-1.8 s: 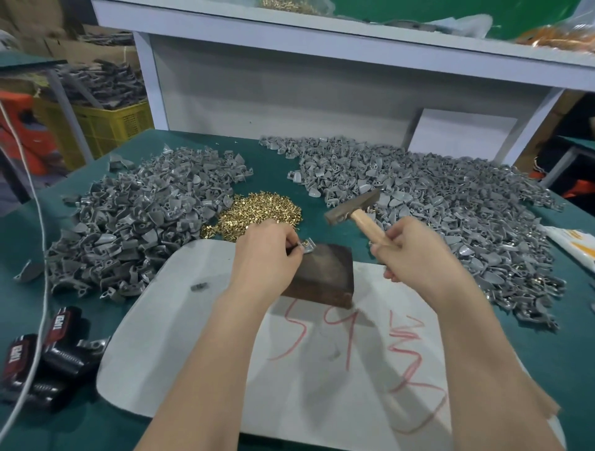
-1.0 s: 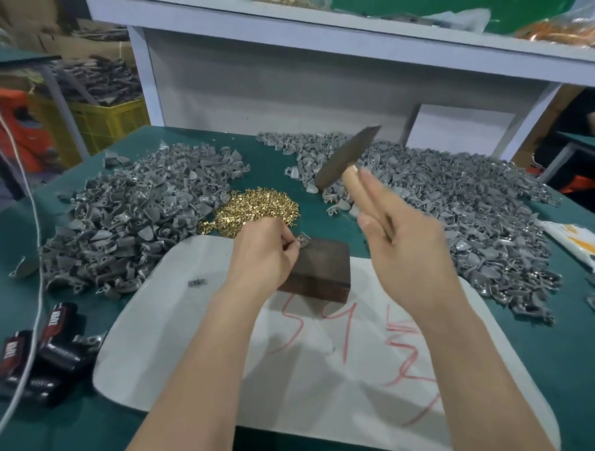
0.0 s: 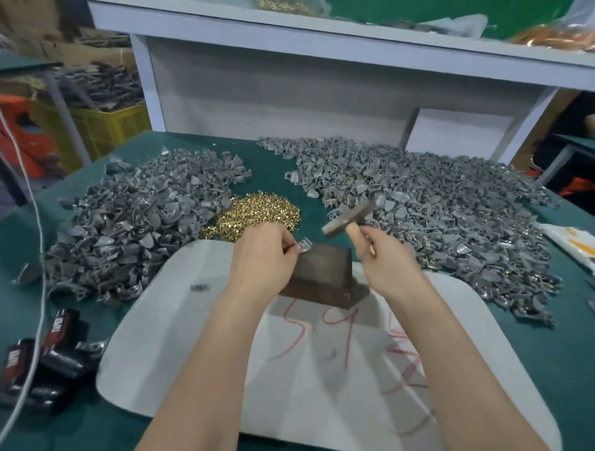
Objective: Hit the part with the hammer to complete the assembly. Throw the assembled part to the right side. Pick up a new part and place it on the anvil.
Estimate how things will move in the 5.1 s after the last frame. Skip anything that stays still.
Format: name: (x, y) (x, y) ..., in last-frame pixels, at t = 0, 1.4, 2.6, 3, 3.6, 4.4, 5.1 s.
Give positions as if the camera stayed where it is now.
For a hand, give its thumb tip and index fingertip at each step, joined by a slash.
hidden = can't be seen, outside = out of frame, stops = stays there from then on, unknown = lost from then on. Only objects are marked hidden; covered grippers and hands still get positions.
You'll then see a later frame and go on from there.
wooden-handled hammer: (361, 244) (370, 288) stops
small grey plastic part: hidden (176, 201) (211, 182) (219, 186) (315, 251) stops
left hand: (296, 242)/(297, 247) (181, 201)/(170, 181) (209, 186)/(203, 184) (216, 191)/(212, 188) (305, 241)/(309, 238) (309, 240)/(308, 233) (308, 245)/(307, 247)
right hand: (355, 236)/(347, 236) (188, 213)/(187, 223) (254, 233)/(252, 237) (252, 225)/(247, 230) (331, 232)/(326, 232) (329, 231)/(323, 229) (313, 242)/(313, 247)

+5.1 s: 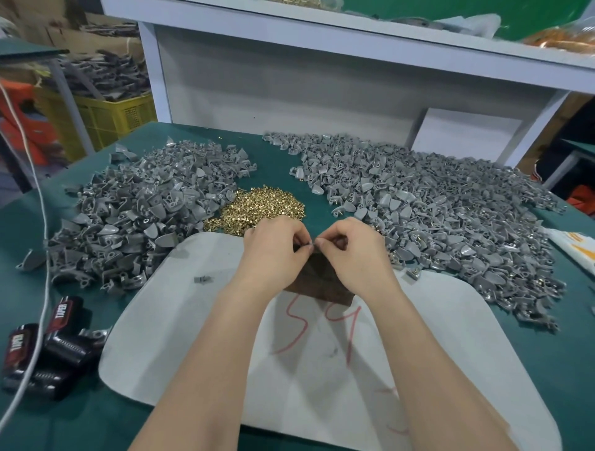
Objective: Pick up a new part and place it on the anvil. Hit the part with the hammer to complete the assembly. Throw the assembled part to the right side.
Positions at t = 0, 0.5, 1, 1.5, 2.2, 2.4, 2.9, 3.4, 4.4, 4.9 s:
wooden-handled hammer: (374, 286) (374, 286) (374, 286) (375, 247) (398, 197) (362, 239) (359, 246) (377, 292) stops
left hand: (312, 242)/(312, 243) (310, 240)/(311, 241) (310, 239)/(310, 244) (308, 240)/(308, 244) (305, 242)/(304, 248) (304, 240)/(304, 246) (305, 238)/(305, 242) (301, 239)/(306, 242) (301, 234)/(301, 237) (310, 238)/(316, 234)
right hand: (318, 238)/(317, 243) (320, 236)/(317, 241) (326, 233)/(316, 232) (378, 255)/(380, 260) (384, 219)/(376, 169) (354, 248)/(326, 207) (360, 247)/(360, 257) (315, 239)/(309, 233) (314, 235)/(312, 233) (310, 245)/(319, 241)

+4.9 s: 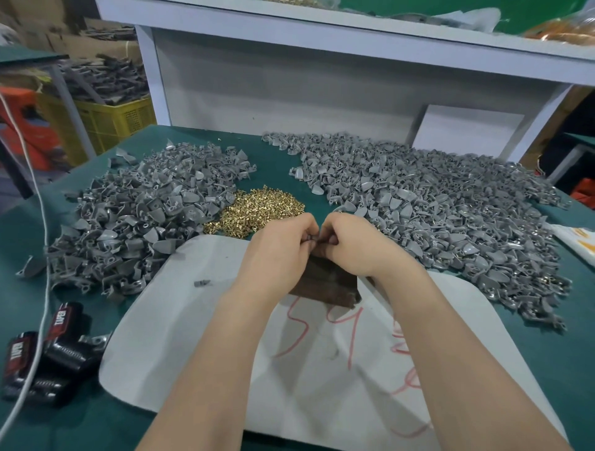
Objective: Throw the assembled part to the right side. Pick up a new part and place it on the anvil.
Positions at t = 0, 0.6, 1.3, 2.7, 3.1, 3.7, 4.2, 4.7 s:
small grey plastic part: (315, 239) (314, 228) (320, 225) (326, 236) (320, 236) (312, 231) (283, 209) (265, 196)
left hand: (310, 239)/(316, 235) (305, 229)/(310, 223) (322, 229)/(329, 219) (322, 241)/(330, 235) (313, 242)/(327, 230) (312, 232)/(316, 215) (288, 211)/(292, 196) (263, 196)/(263, 192)
right hand: (310, 246)/(319, 242) (331, 228)/(335, 208) (329, 225)/(329, 199) (334, 235)/(331, 221) (322, 235)/(324, 228) (332, 231)/(324, 222) (307, 235)/(303, 232) (288, 237)/(284, 232)

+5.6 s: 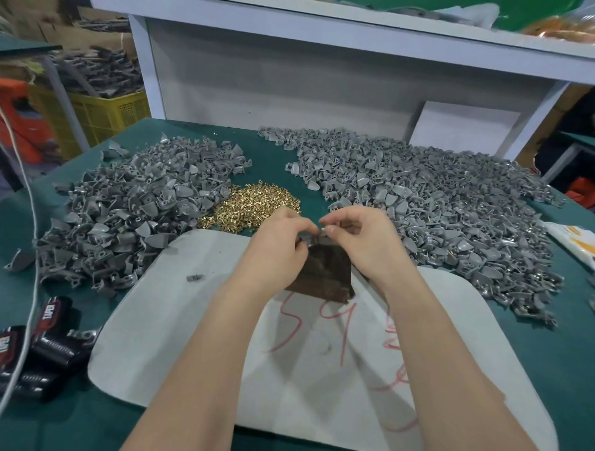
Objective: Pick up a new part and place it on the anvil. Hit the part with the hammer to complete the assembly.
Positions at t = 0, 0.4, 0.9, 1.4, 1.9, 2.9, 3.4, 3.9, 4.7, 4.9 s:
left hand: (301, 236)/(319, 226) (300, 240)/(304, 226) (303, 239)/(303, 239) stops
right hand: (326, 229)/(318, 222) (326, 223)/(319, 223) (327, 233)/(322, 234) (332, 220)/(323, 212) (305, 235)/(304, 236) (307, 236)/(308, 242) (307, 231)/(306, 236) (307, 231)/(305, 237) (307, 233)/(307, 240) (311, 232)/(306, 228)

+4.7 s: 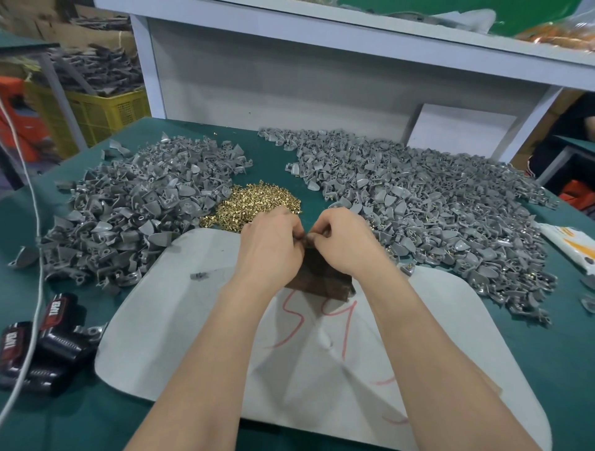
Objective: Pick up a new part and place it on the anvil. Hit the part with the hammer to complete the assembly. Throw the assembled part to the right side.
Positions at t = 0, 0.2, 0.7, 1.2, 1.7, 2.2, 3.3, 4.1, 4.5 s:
wooden-handled hammer: (483, 376) (483, 376) (364, 247) (352, 219) (352, 204) (358, 204) (472, 376) stops
small grey plastic part: (307, 240) (308, 241) (310, 239) (304, 237) (305, 236) (304, 236) (354, 174) hidden hidden
small grey plastic part: hidden hidden hidden hidden hidden hidden hidden (233, 181) (252, 189)
left hand: (300, 236)/(303, 238) (301, 236)/(303, 239) (303, 236)/(303, 240) (295, 233)/(296, 237) (294, 233)/(295, 240) (295, 233)/(293, 242) (272, 192)/(271, 182) (233, 188)/(231, 166) (241, 196)/(247, 193)
right hand: (309, 232)/(308, 239) (312, 232)/(308, 227) (367, 251)/(371, 259) (352, 222)/(341, 195) (350, 217)/(331, 181) (358, 218)/(344, 179) (343, 171)/(345, 158) (241, 183)/(236, 184) (279, 198)/(272, 199)

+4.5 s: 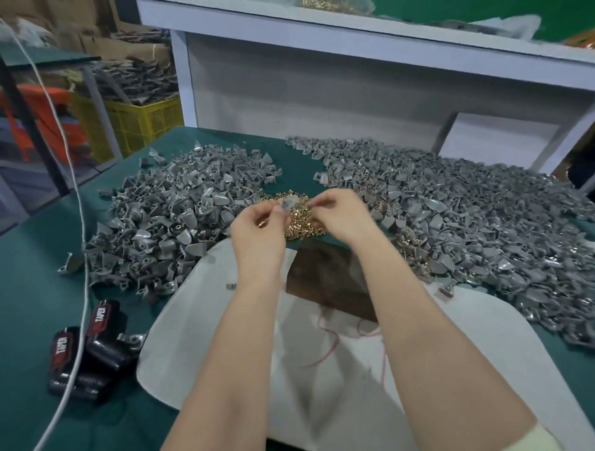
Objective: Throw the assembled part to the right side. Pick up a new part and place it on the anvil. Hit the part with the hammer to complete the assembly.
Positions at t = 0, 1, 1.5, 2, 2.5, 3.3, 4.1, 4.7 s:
small grey plastic part: (289, 202) (292, 202) (350, 254) (353, 257) (348, 257) (345, 255) stops
left hand: (277, 208)/(283, 205) (289, 207)/(288, 201) (342, 245)/(343, 244) (350, 228)/(356, 229) (344, 247)/(345, 248) (337, 243)/(339, 246) stops
right hand: (312, 209)/(305, 210) (306, 221)/(308, 219) (361, 235)/(359, 232) (356, 228)/(356, 224) (350, 246)/(347, 251) (347, 248)/(341, 251) (347, 245)/(346, 251) (351, 243)/(346, 240)

